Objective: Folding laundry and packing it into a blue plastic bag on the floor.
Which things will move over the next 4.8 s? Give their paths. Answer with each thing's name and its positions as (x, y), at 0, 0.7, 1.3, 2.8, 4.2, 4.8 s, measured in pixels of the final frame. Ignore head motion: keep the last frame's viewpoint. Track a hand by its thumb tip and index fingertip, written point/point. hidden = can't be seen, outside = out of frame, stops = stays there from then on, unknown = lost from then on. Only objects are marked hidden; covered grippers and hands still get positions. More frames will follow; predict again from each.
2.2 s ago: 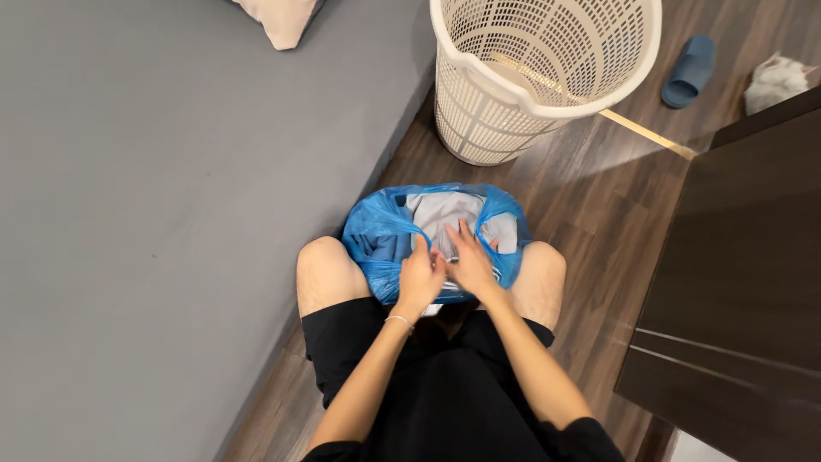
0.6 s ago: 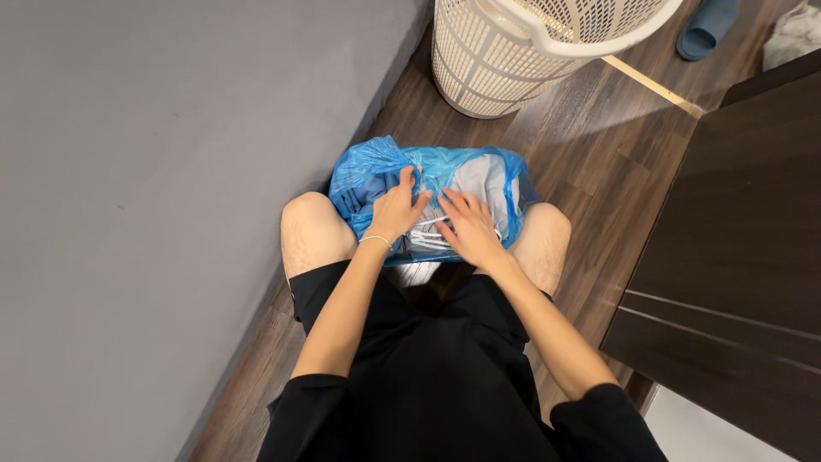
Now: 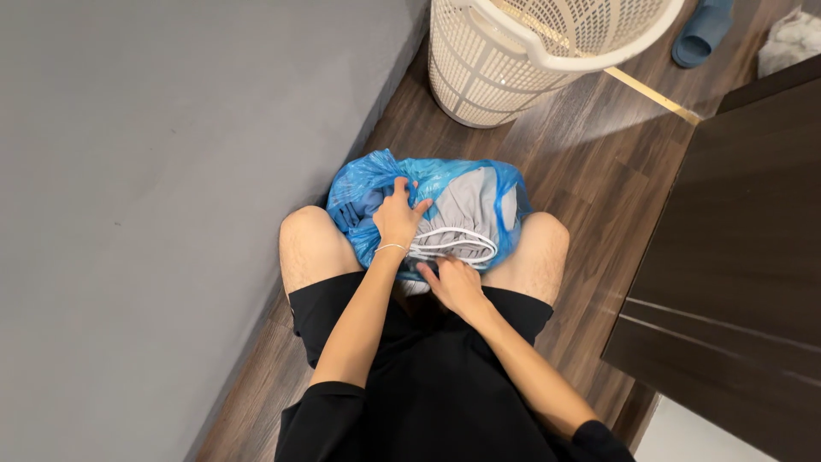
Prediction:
blue plastic bag of clothes: (427, 214) (433, 213) (432, 212) (449, 214) (442, 216) (439, 215)
left hand: (432, 203)/(408, 184) (434, 211)/(407, 182) (419, 211)/(406, 182) (488, 235)/(477, 228) (450, 208)/(451, 185) (460, 210)/(445, 198)
right hand: (420, 268)/(438, 266) (429, 274)/(432, 268) (427, 213)/(430, 206) (456, 187)/(459, 202) (477, 236)/(478, 227) (471, 242)/(476, 238)

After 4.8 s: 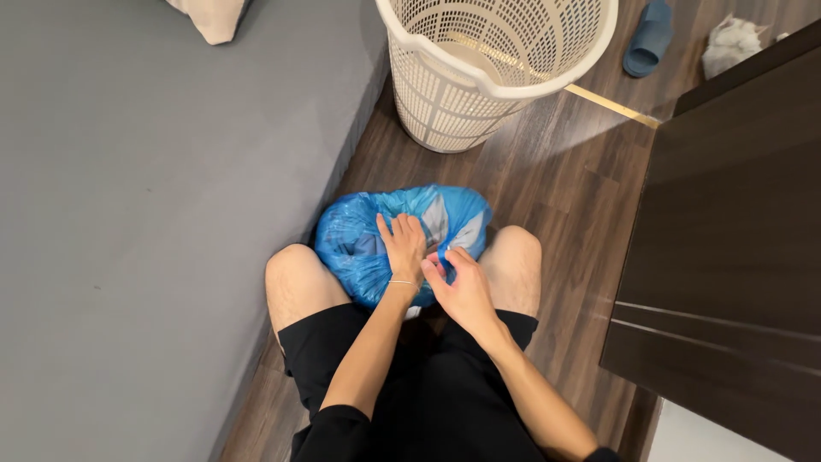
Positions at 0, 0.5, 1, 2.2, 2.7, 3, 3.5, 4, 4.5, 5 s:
left hand: (428, 235)/(411, 226) (425, 251)/(420, 235) (412, 246)/(401, 233) (398, 243)/(388, 231) (402, 244)/(391, 234) (406, 248)/(399, 241) (404, 252)/(400, 239) (401, 248)/(391, 238) (414, 229)/(401, 230) (390, 236)/(386, 239)
right hand: (426, 263)/(431, 258) (405, 248)/(405, 239) (413, 234)/(425, 220) unknown

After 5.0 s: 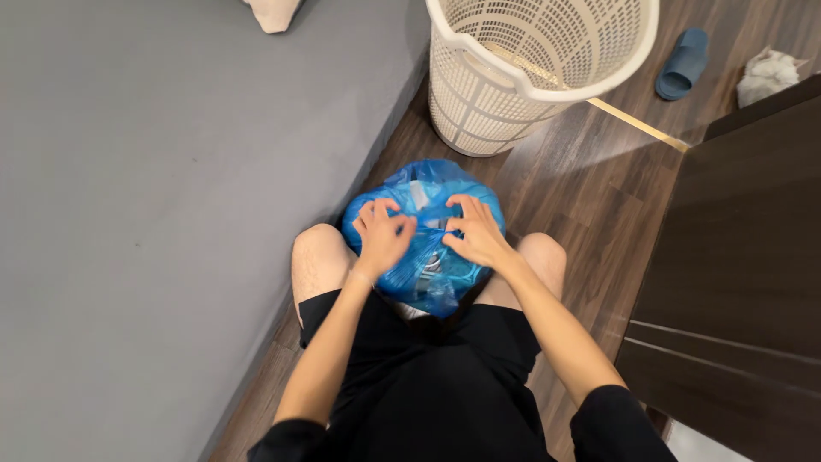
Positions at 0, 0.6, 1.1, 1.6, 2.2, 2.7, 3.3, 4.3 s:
left hand: (414, 224)/(409, 227) (434, 272)/(430, 247) (425, 258)/(425, 243) (432, 244)/(423, 243) (435, 280)/(436, 254) (430, 242)/(427, 228) (432, 241)/(426, 229) (433, 215)/(425, 212)
right hand: (447, 242)/(453, 236) (436, 248)/(454, 239) (440, 244)/(444, 238) (442, 247)/(445, 248) (441, 254)/(455, 247) (438, 244)/(447, 244) (439, 243)/(447, 240) (436, 251)/(439, 249)

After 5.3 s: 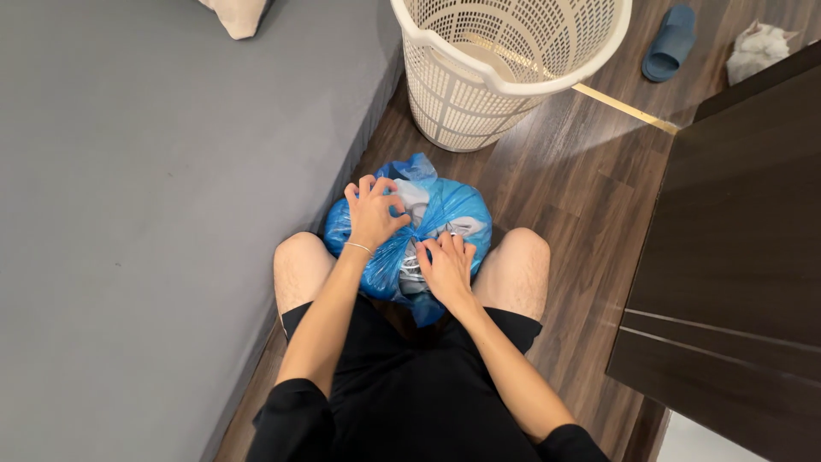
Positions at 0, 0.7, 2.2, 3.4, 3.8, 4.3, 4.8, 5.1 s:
left hand: (405, 219)/(398, 217) (419, 257)/(414, 247) (413, 243)/(412, 235) (414, 223)/(414, 224) (415, 223)/(418, 225) (417, 226)/(420, 227) stops
right hand: (418, 247)/(423, 248) (427, 244)/(438, 247) (423, 254)/(434, 250) (424, 246)/(427, 234) (421, 244)/(425, 228) stops

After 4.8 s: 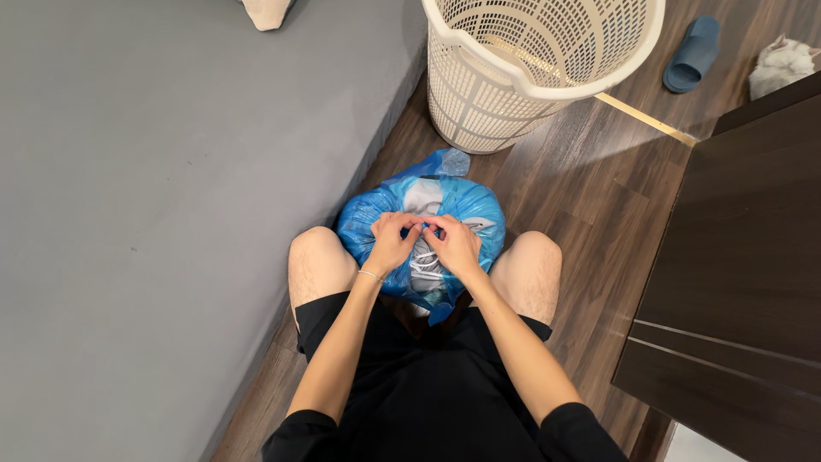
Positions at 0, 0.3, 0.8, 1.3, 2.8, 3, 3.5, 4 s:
left hand: (420, 228)/(422, 225) (420, 230)/(420, 225) (421, 228)/(419, 224) (420, 232)/(418, 232) (421, 231)/(420, 231) (422, 230)/(422, 231) (428, 236)/(425, 235) (430, 243)/(431, 239)
right hand: (424, 232)/(424, 221) (423, 231)/(425, 222) (424, 235)/(431, 229) (424, 240)/(431, 236) (426, 244)/(429, 236) (427, 245)/(431, 239) (429, 247)/(433, 238) (430, 253)/(431, 239)

